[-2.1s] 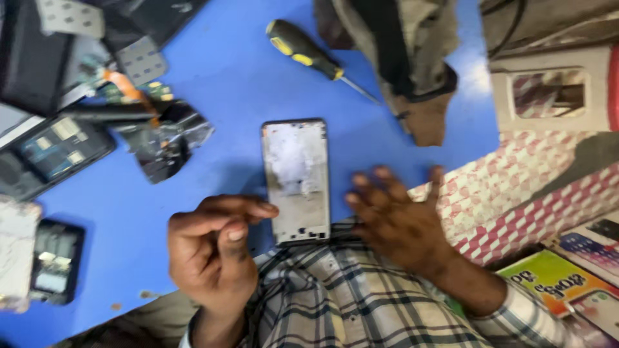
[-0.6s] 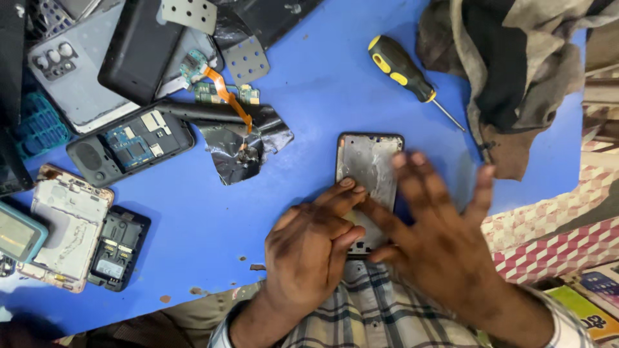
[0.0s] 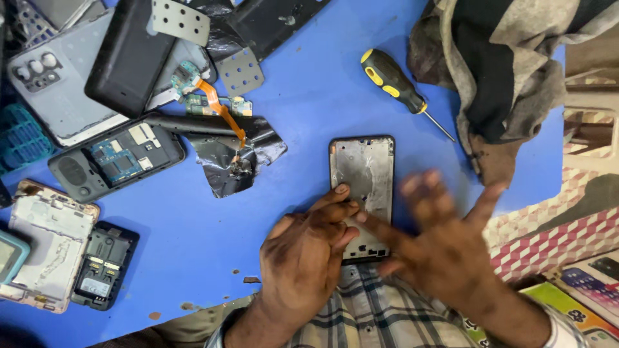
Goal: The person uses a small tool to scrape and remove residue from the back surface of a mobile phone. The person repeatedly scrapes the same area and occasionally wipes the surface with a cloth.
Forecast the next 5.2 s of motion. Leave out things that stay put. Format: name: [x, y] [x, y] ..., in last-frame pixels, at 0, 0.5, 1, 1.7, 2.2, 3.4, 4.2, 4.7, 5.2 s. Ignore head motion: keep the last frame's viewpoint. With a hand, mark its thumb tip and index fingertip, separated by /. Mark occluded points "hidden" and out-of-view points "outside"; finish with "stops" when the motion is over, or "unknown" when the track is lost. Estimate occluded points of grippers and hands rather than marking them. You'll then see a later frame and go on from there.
phone frame with silver metal plate: [362, 198] [359, 197] [346, 193] [346, 193] [346, 193] [346, 193] [351, 194] [362, 194] [365, 193]
small thin scraper blade: hidden hidden [395, 280] [461, 261] [508, 246] hidden [381, 184] [365, 172] [361, 170]
left hand: [349, 226]/[339, 229] [351, 229]/[343, 232] [408, 304]/[396, 287] [360, 259]/[336, 243] [367, 234]/[347, 191] [264, 247]/[290, 230] [359, 234]/[336, 183] [358, 230]/[334, 164] [358, 224]/[332, 162]
right hand: [380, 266]/[376, 204] [433, 244]/[440, 220] [400, 280]/[407, 273] [528, 238]/[533, 235] [520, 233]/[528, 236] [422, 208]/[428, 207] [402, 169]/[395, 171] [401, 169]/[372, 162] [391, 165]/[366, 163]

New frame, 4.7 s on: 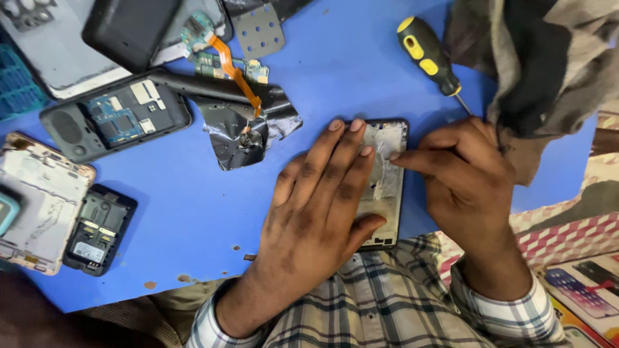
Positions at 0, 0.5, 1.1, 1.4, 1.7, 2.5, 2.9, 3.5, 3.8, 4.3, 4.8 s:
right hand: [429, 162]/[402, 151] [419, 156]/[394, 152] [415, 160]/[393, 157] [414, 163]/[391, 157] [412, 165]/[391, 158] [417, 163]/[393, 158] stops

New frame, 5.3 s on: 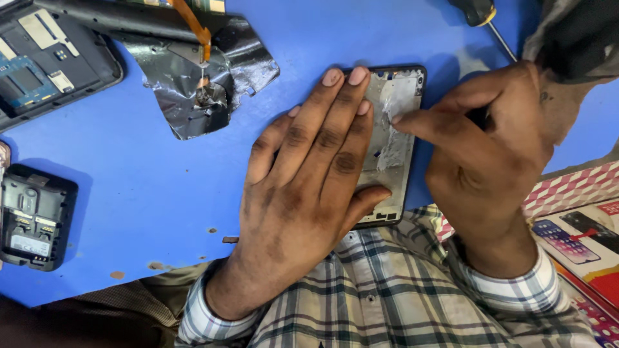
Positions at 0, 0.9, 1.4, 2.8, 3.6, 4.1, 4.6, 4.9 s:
phone frame with silver metal plate: [380, 146] [382, 146] [380, 145] [378, 142] [378, 146] [377, 145] [374, 151] [374, 157]
small thin scraper blade: [391, 124] [400, 125] [397, 124] [395, 129] [390, 136] [386, 133] [387, 150] [388, 150]
left hand: [390, 193]/[364, 110] [387, 192]/[365, 111] [388, 192]/[362, 110] [384, 192]/[360, 108] [385, 194]/[360, 108] [383, 198]/[359, 109] [379, 200]/[358, 110] [377, 202]/[358, 114]
right hand: [435, 115]/[405, 116] [437, 121]/[411, 121] [439, 129]/[410, 119] [434, 128]/[410, 116] [430, 133]/[403, 119] [420, 137]/[397, 128] [413, 155]/[395, 141] [423, 158]/[398, 143]

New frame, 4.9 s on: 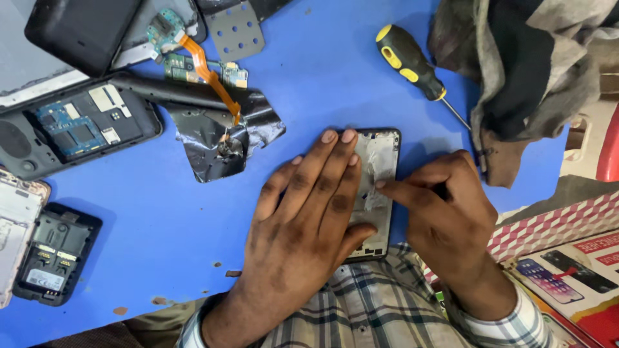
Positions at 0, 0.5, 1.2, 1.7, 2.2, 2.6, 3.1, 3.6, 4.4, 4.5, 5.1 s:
small thin scraper blade: [376, 189] [382, 190] [382, 174] [387, 181] [388, 176] [385, 177] [377, 180] [383, 177] [376, 178] [374, 188] [375, 192]
right hand: [405, 195]/[384, 183] [416, 185]/[395, 175] [416, 178]/[399, 164] [402, 183]/[401, 171] [400, 185]/[397, 173] [396, 183]/[393, 174] [396, 180]/[390, 170] [397, 180]/[390, 170] [404, 182]/[386, 172] [402, 185]/[383, 175] [401, 189]/[384, 181]

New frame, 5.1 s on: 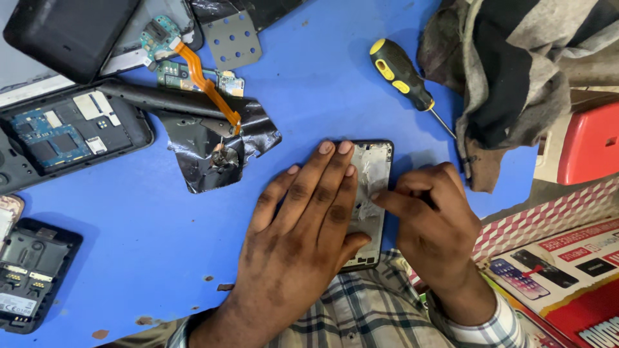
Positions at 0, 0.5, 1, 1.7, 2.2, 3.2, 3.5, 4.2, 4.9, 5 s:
small thin scraper blade: [371, 200] [370, 202] [370, 195] [372, 191] [370, 199] [368, 205] [368, 207] [369, 202] [366, 207] [363, 214]
right hand: [395, 196]/[380, 189] [394, 202]/[380, 189] [392, 201]/[380, 190] [400, 194]/[382, 185] [399, 195]/[380, 186] [393, 203]/[377, 194] [390, 205]/[377, 194] [392, 207]/[379, 195] [387, 214]/[373, 202] [386, 213]/[373, 203]

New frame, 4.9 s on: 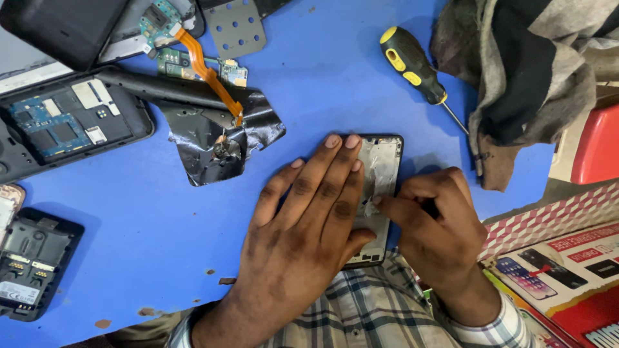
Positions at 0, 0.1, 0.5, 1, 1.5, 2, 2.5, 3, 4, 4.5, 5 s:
phone frame with silver metal plate: [368, 200] [368, 199] [368, 199] [367, 200] [367, 201] [368, 200] [369, 199] [368, 203] [391, 210] [394, 212] [387, 205]
small thin scraper blade: [373, 204] [370, 211] [374, 203] [374, 208] [377, 203] [382, 205] [379, 215] [385, 210] [433, 185] [461, 181] [454, 183]
right hand: [394, 211]/[381, 198] [394, 211]/[380, 199] [394, 211]/[383, 198] [395, 211]/[383, 199] [400, 208]/[390, 196] [406, 210]/[393, 199] [415, 222]/[396, 203] [408, 212]/[403, 203] [446, 181]/[453, 173] [473, 182]/[495, 164] [464, 183]/[509, 153]

